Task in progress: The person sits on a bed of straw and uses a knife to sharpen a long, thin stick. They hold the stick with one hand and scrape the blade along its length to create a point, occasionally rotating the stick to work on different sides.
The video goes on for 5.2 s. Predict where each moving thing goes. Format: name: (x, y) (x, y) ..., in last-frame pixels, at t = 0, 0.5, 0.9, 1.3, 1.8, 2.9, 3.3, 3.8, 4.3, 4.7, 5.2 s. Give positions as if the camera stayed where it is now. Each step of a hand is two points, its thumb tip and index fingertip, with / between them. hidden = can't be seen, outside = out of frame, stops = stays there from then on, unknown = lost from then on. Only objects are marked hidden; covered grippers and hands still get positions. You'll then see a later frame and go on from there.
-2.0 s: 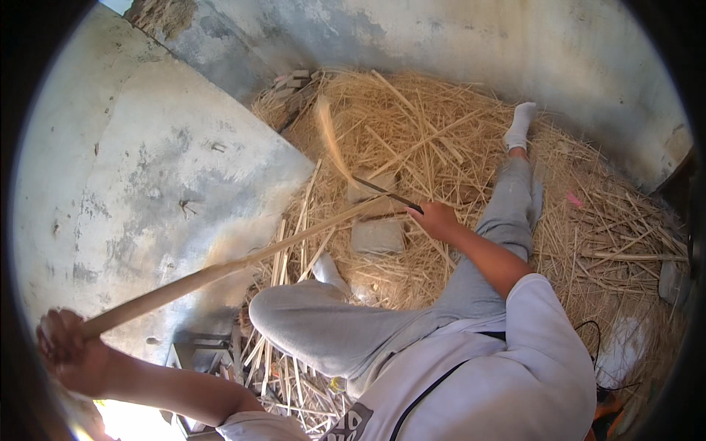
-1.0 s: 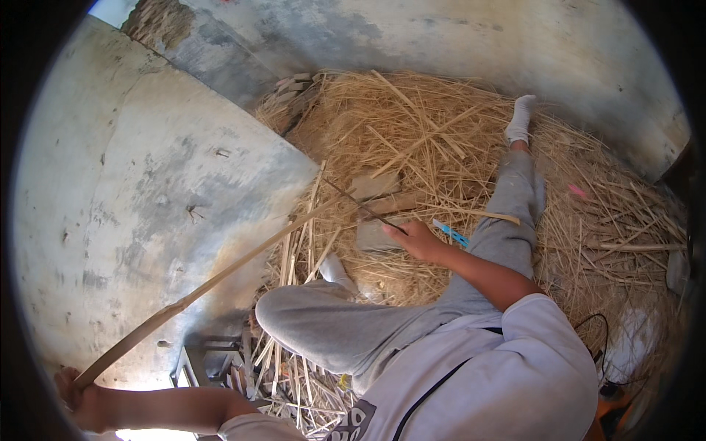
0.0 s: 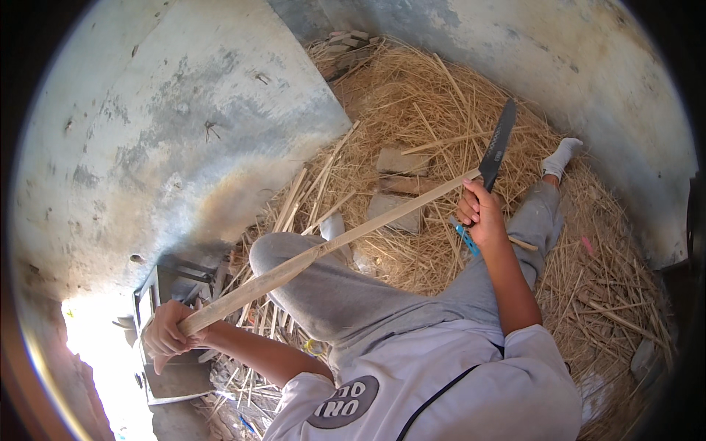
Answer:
long bamboo stick: (322, 250) (310, 242) (333, 232) (338, 219) (349, 216) (339, 221) (332, 245) (338, 252) (310, 235) (336, 240) (326, 235)
black kitchen knife: (495, 152) (432, 183) (408, 216) (373, 208) (407, 197) (399, 199) (391, 211) (386, 200) (381, 209) (385, 213) (405, 207)
left hand: (151, 370)/(166, 351) (159, 358)/(196, 322) (213, 344)/(265, 285) (199, 301)/(254, 266) (199, 298)/(254, 263) (158, 314)/(205, 290) (128, 335)/(176, 309) (139, 374)/(169, 362) (147, 380)/(170, 347) (167, 353)/(213, 327) (158, 334)/(199, 305)
right hand: (470, 180)/(475, 192) (440, 207)/(439, 227) (415, 232)/(421, 241) (402, 234)/(411, 238) (418, 212)/(421, 228) (413, 222)/(421, 233) (406, 231)/(416, 243) (403, 222)/(410, 231) (400, 231)/(410, 240) (403, 231)/(412, 242) (412, 224)/(422, 234)

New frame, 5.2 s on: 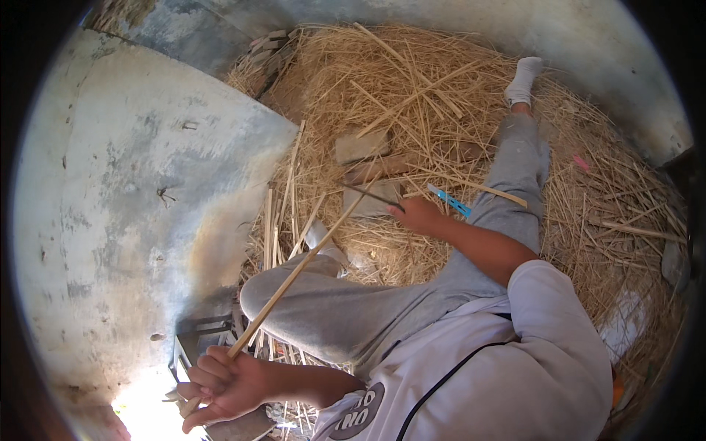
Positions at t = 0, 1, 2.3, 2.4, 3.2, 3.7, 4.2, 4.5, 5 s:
long bamboo stick: (290, 278) (285, 265) (292, 276) (289, 281) (318, 115) (330, 95) (278, 121) (273, 110) (241, 156)
black kitchen knife: (375, 196) (359, 211) (403, 177) (384, 174) (531, 1) outside (255, 32) (249, 66) (206, 126)
left hand: (184, 428)/(203, 392) (161, 405)/(185, 374) (182, 424)/(205, 400) (187, 433)/(210, 409) (201, 258)/(203, 249) (290, 189)/(274, 185) (336, 176)/(312, 150) (325, 164)/(306, 147) (248, 162)/(229, 133)
right hand: (388, 212)/(404, 217) (392, 211)/(402, 206) (404, 192)/(419, 197) (401, 191)/(414, 196) (473, 7)/(482, 11) (348, 24)/(381, 32) (274, 101)/(301, 103) (286, 127)/(306, 128) (271, 169)/(277, 154)

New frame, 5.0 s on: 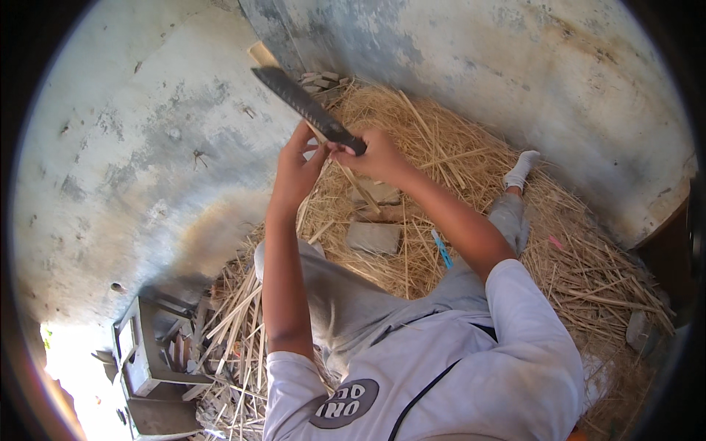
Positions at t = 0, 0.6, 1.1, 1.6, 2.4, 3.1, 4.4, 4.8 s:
long bamboo stick: (323, 139) (320, 136) (321, 131) (332, 117) (355, 112) (345, 110) (311, 136) (317, 140)
black kitchen knife: (307, 107) (366, 138) (358, 137) (387, 196) (371, 195) (376, 182) (370, 217) (369, 215)
left hand: (329, 144)/(326, 119) (341, 148)/(343, 143) (285, 54)/(302, 67) (264, 18)/(286, 51) (306, 21)/(306, 62) (328, 36)/(296, 52) (283, 71)/(257, 92) (290, 82)/(261, 109)
right hand: (339, 158)/(344, 152) (352, 179)/(354, 175) (352, 177)/(355, 175) (387, 218)/(394, 228) (378, 221)/(384, 231) (385, 190)/(389, 208) (369, 226)/(380, 241) (372, 227)/(380, 243)

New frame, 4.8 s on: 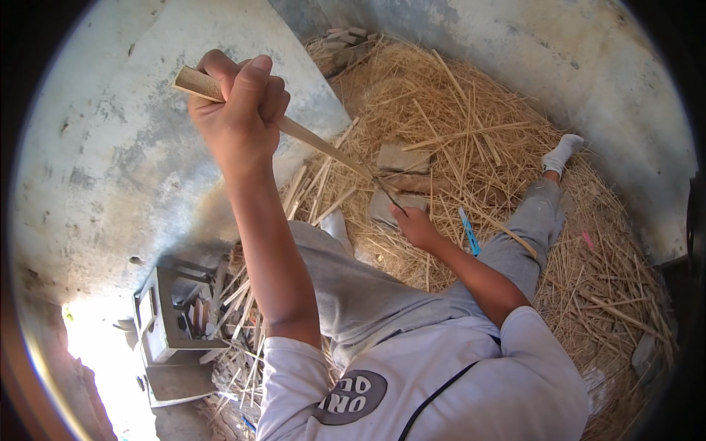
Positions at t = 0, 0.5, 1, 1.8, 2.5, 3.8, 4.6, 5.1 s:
long bamboo stick: (303, 135) (289, 163) (285, 183) (307, 188) (335, 157) (257, 247) (314, 245) (343, 236)
black kitchen knife: (388, 194) (388, 198) (389, 189) (410, 174) (423, 182) (400, 236) (420, 200) (426, 189)
left hand: (260, 63)/(226, 104) (233, 108)/(208, 152) (166, 165)/(161, 200) (180, 203)/(180, 233) (208, 134)/(194, 178) (59, 240)/(62, 254) (124, 338)/(136, 341) (180, 322)/(192, 333)
right hand: (391, 208)/(399, 225) (391, 214)/(402, 233) (402, 211)/(412, 231) (420, 192)/(429, 216) (434, 192)/(440, 218) (425, 247)/(441, 256) (429, 226)/(441, 238) (427, 239)/(443, 241)

